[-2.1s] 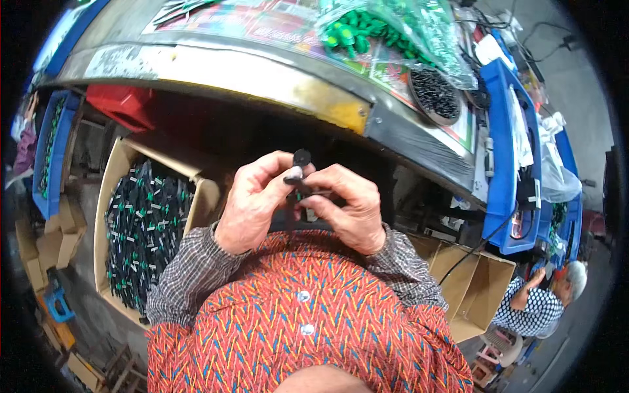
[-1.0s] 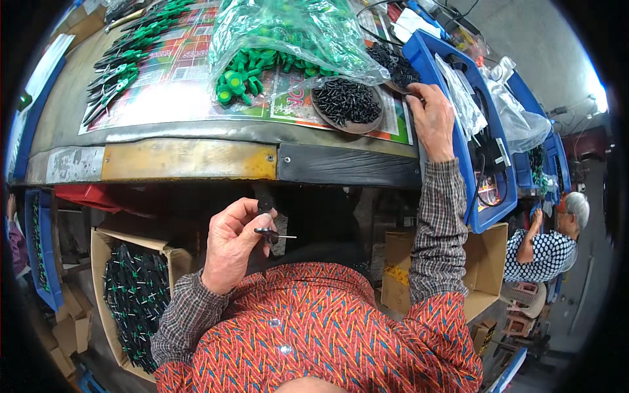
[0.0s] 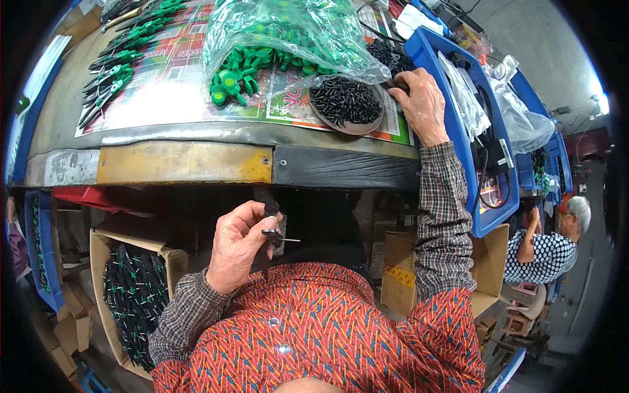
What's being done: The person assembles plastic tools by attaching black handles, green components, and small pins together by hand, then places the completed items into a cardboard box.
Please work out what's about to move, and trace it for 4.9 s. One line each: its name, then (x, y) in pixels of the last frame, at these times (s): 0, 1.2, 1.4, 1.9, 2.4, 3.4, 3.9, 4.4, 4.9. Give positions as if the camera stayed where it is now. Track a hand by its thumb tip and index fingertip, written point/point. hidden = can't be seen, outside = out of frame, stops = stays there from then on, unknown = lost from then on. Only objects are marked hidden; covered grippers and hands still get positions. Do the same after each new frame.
black plastic plier handles: (272, 229) (278, 236) (278, 237) (283, 248) (277, 253) (273, 260) (265, 250) stops
small black spring: hidden hidden (377, 133) (286, 232) (275, 237) (268, 238) (265, 221) stops
left hand: (274, 220)/(277, 219) (276, 228)/(283, 225) (275, 231)/(281, 227) (281, 246)/(284, 237) (278, 250)/(280, 242) (271, 247)/(274, 244) (261, 237)/(266, 240) (254, 237)/(264, 236) (252, 236)/(264, 234)
right hand: (393, 92)/(399, 79) (406, 89)/(408, 82) (381, 132)/(379, 125) (294, 227)/(288, 221) (282, 231)/(279, 226) (274, 237)/(273, 230) (271, 262)/(271, 244) (266, 253)/(266, 245) (266, 248)/(268, 247)

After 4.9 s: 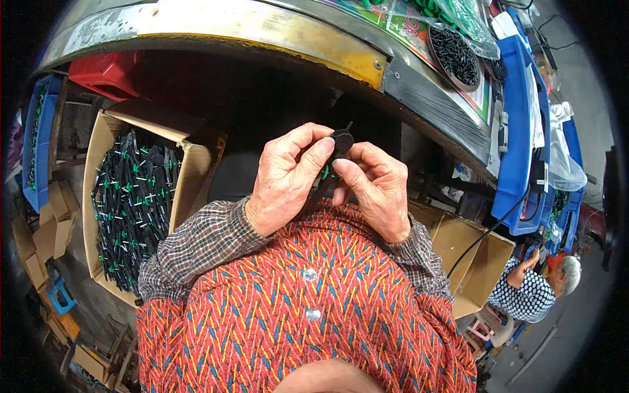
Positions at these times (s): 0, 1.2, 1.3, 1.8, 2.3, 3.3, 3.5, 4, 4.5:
black plastic plier handles: (331, 162) (327, 169) (327, 169) (330, 171) (331, 174) (333, 158) (329, 147) (313, 141) (312, 138)
small black spring: (348, 127) (342, 128) (341, 128) (345, 134) hidden hidden (352, 115) (328, 107) (327, 106)
left hand: (330, 142)/(339, 145) (331, 151)/(335, 146) (330, 151)/(335, 146) (335, 155)/(336, 153) (335, 156)/(337, 157) (336, 154)/(337, 152) (334, 139)/(334, 140) (313, 130)/(313, 132) (313, 129)/(312, 129)
right hand: (336, 163)/(336, 163) (333, 165)/(331, 166) (332, 166)/(332, 167) (354, 146)/(351, 138) (351, 139)/(343, 135) (343, 141)/(346, 138) (375, 102)/(378, 94) outside outside

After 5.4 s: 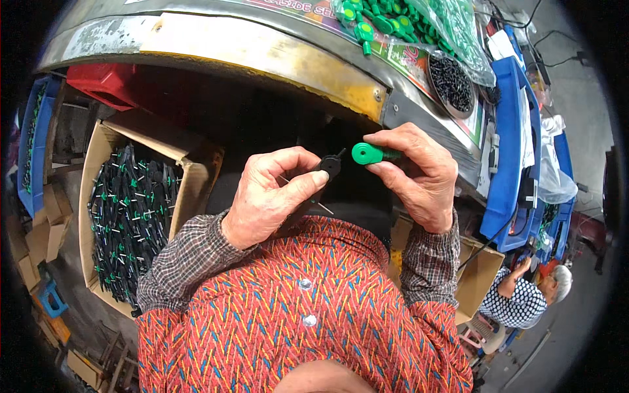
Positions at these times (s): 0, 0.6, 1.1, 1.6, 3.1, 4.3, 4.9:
black plastic plier handles: (317, 189) (327, 213) (323, 215) (331, 205) (320, 221) (322, 186) (323, 190)
green plastic socket cap: (367, 153) (363, 180) (355, 192) (354, 198) (339, 187) (338, 155) (340, 157)
left hand: (321, 176)/(324, 177) (333, 200)/(334, 203) (334, 209)/(331, 205) (328, 209)/(330, 200) (332, 199)/(328, 205) (328, 171)/(327, 174) (332, 171)/(328, 173)
right hand: (374, 165)/(373, 139) (370, 187)/(366, 164) (365, 201)/(359, 173) (363, 196)/(357, 182) (346, 172)/(337, 175) (444, 115)/(454, 103) (450, 114)/(454, 109)

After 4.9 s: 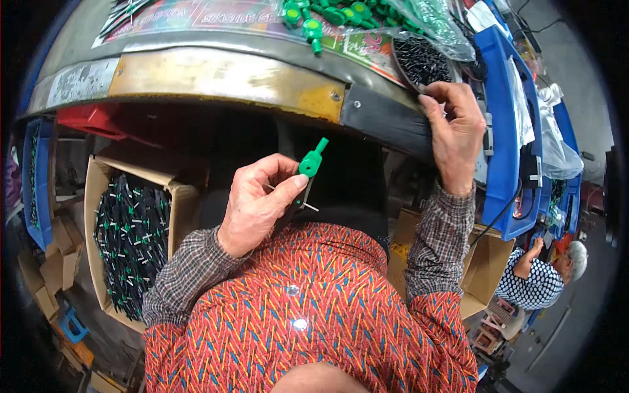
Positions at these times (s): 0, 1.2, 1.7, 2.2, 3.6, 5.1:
black plastic plier handles: (298, 198) (299, 201) (294, 189) (297, 192) (143, 50) hidden
green plastic socket cap: (312, 162) (316, 169) (313, 169) (314, 169) (169, 28) hidden
small black pin: (422, 92) (313, 182) (309, 183) hidden hidden hidden
left hand: (304, 179)/(302, 180) (307, 192)/(307, 187) (301, 193)/(298, 181) (302, 194)/(302, 183) (154, 57)/(147, 34) (99, 160)/(96, 149)
right hand: (427, 98)/(432, 91) (314, 190)/(323, 180) (308, 190)/(318, 181) (308, 182)/(313, 166) (344, 112)/(343, 96) (371, 89)/(366, 77)

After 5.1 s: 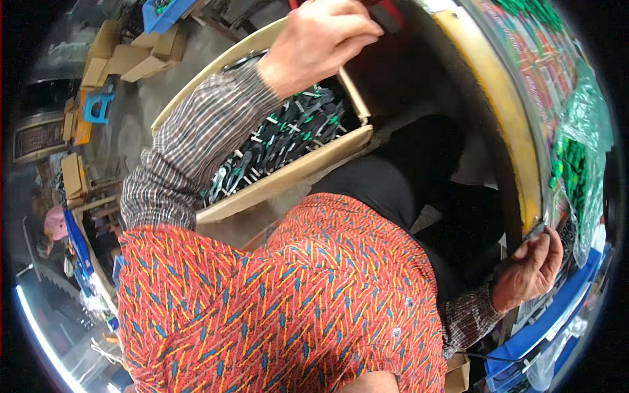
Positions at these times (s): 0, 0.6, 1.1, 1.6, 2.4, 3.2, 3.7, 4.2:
black plastic plier handles: hidden hidden hidden (285, 138) (456, 221) (463, 225) (477, 235) (476, 235)
left hand: (366, 38)/(375, 28) (226, 148)/(223, 142) (233, 163)/(220, 157) (281, 118)/(293, 121) (472, 208)/(476, 205) (477, 217)/(475, 219) (491, 227)/(487, 227) (490, 229)/(484, 227)
right hand: (546, 238)/(548, 227) (552, 236)/(556, 224) (551, 230)/(553, 219) (544, 232)/(547, 222) (451, 227)/(453, 219) (451, 243)/(468, 233) (551, 280)/(553, 277) (566, 264)/(571, 262)

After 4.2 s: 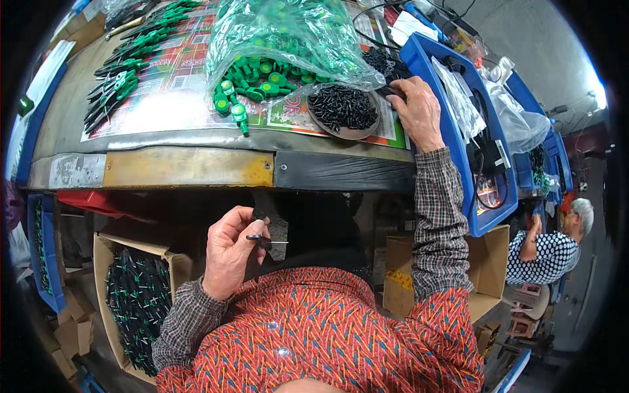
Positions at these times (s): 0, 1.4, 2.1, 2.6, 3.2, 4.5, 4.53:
black plastic plier handles: (260, 236) (267, 252) (274, 260) (275, 263) (271, 264) (263, 255) (262, 255)
small black spring: hidden (276, 237) (272, 242) (271, 244) (269, 240) (264, 223) (263, 223)
left hand: (260, 221)/(263, 221) (264, 245)/(268, 240) (273, 255)/(275, 246) (275, 254)/(272, 250) (271, 250)/(271, 254) (253, 240)/(264, 240) (253, 241)/(264, 240)
right hand: (392, 96)/(395, 87) (288, 233)/(281, 226) (281, 239)/(275, 225) (282, 241)/(277, 229) (276, 240)/(275, 238) (268, 253)/(271, 251) (268, 252)/(271, 251)

